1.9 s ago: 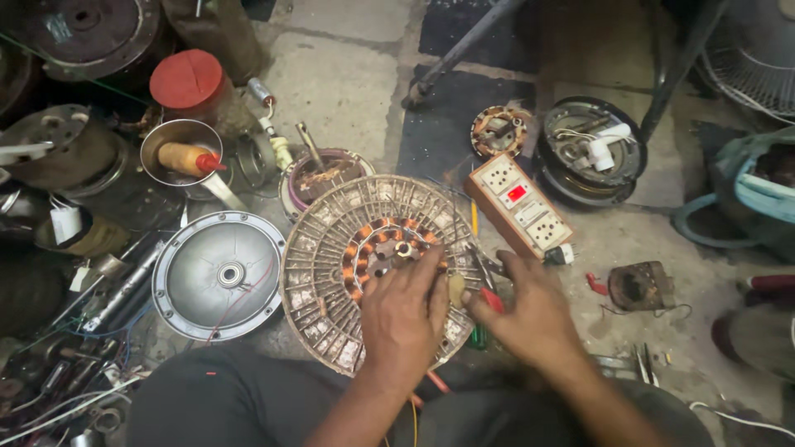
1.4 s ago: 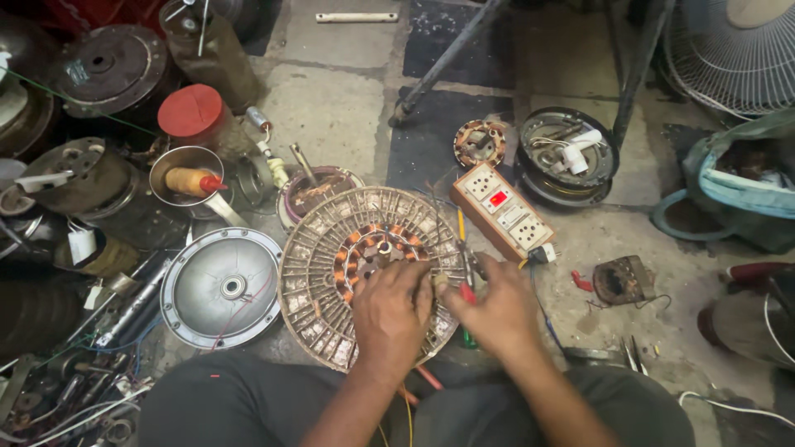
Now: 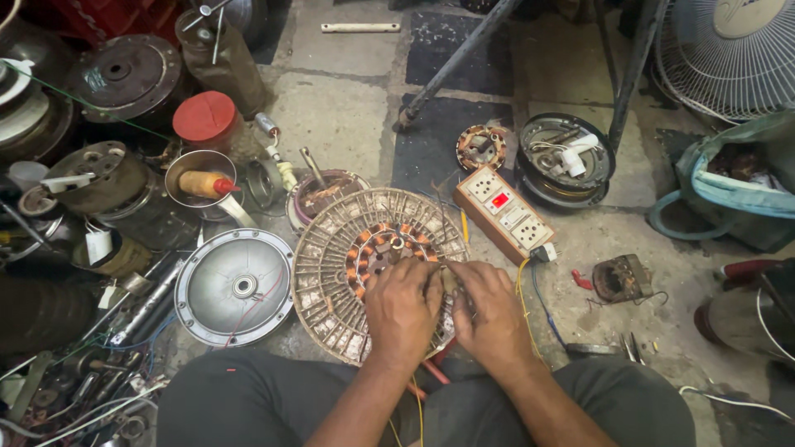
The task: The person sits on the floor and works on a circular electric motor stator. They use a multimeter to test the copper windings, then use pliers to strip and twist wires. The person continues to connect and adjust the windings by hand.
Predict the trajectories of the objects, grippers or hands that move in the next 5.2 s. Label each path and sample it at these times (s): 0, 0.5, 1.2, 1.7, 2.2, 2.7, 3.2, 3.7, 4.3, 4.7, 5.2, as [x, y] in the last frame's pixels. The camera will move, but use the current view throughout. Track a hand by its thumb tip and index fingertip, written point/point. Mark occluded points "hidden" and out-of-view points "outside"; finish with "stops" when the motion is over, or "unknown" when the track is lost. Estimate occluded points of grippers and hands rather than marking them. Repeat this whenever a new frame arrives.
left hand: [437, 278]/[434, 269] [437, 281]/[436, 269] [432, 283]/[431, 268] [435, 293]/[431, 278] [436, 293]/[430, 277] [437, 296]/[430, 275] [436, 295]/[428, 280] [434, 290]/[432, 277] [433, 287]/[429, 275] [433, 285]/[432, 277] [434, 280]/[433, 269]
right hand: [460, 299]/[453, 260] [455, 292]/[452, 268] [450, 276]/[448, 270] [444, 279]/[442, 274] [443, 280]/[440, 273] [444, 283]/[442, 278] [447, 278]/[445, 274] [444, 278]/[441, 275] [437, 277]/[433, 276] [440, 274]/[436, 273] [432, 343]/[490, 321]

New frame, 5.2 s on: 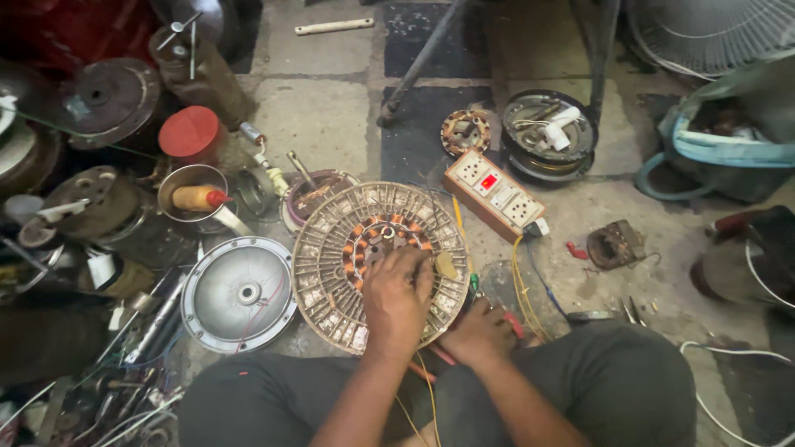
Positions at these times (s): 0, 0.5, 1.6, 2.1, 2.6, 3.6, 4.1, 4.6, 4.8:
red-handled wire stripper pliers: [507, 320] [477, 300] [460, 305] [456, 304] [456, 305] [498, 286] [476, 332] stops
left hand: [427, 265]/[425, 254] [426, 264]/[422, 253] [428, 265]/[421, 254] [429, 265]/[423, 254] [429, 266]/[423, 254] [408, 270]/[405, 244] [424, 259]/[419, 252] [422, 266]/[420, 248] [419, 265]/[417, 249]
right hand: [433, 329]/[488, 302] [458, 294]/[500, 293] [448, 335]/[479, 285] [441, 332]/[469, 285] [441, 326]/[467, 293] [479, 304]/[523, 271] [471, 279]/[495, 253] [434, 259]/[431, 255] [435, 256]/[432, 255]

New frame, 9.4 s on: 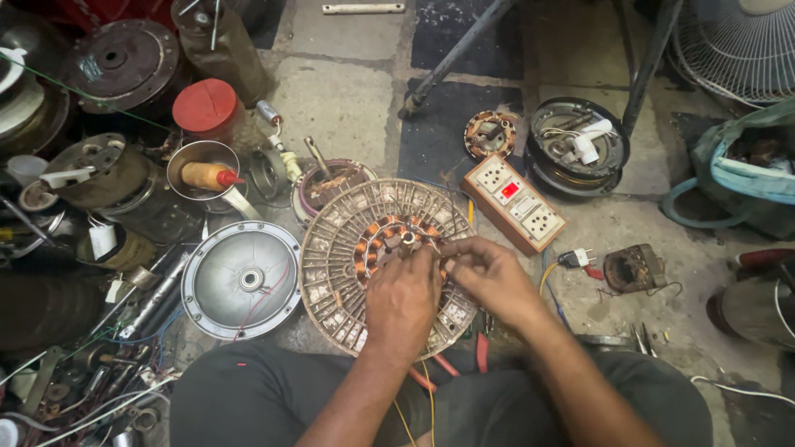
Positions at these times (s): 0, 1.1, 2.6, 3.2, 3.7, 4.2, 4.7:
small piece of sandpaper: hidden [457, 265] [484, 262] [462, 253] [506, 236] [455, 252] [498, 235]
right hand: [453, 265]/[448, 255] [464, 271]/[470, 251] [488, 257]/[479, 242] [457, 260]/[455, 253] [498, 240]/[493, 243] [449, 258]/[449, 257] [496, 244]/[491, 237]

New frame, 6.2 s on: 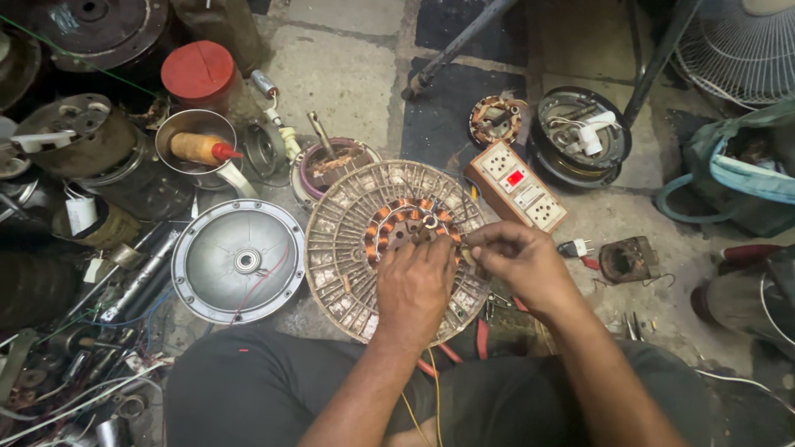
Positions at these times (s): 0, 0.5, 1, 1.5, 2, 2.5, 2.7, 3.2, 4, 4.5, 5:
small piece of sandpaper: [468, 252] [459, 237] [508, 247] [471, 246] [518, 234] [470, 244] hidden hidden hidden hidden hidden
right hand: [477, 253]/[471, 241] [456, 248]/[458, 223] [515, 243]/[511, 226] [469, 253]/[466, 245] [504, 241]/[501, 233] [467, 249]/[465, 250] [465, 250]/[461, 251] [463, 246]/[459, 254] [454, 256]/[451, 256] stops

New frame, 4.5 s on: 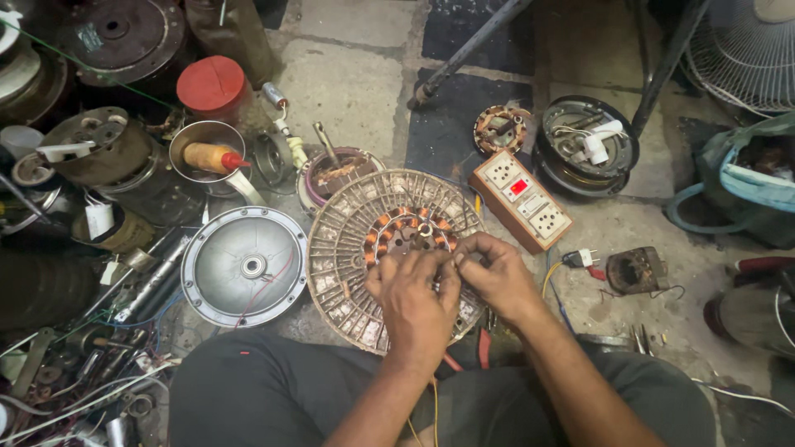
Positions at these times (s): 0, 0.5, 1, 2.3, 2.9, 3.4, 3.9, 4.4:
red-handled wire stripper pliers: [487, 335] [487, 335] [487, 335] [484, 332] [517, 299] [517, 332] [518, 324] [502, 323]
right hand: [458, 260]/[456, 259] [460, 260]/[455, 257] [461, 260]/[457, 257] [476, 346]/[515, 308] [495, 300]/[543, 292] [501, 338]/[469, 335] [501, 337]/[474, 340] [490, 336]/[465, 347]

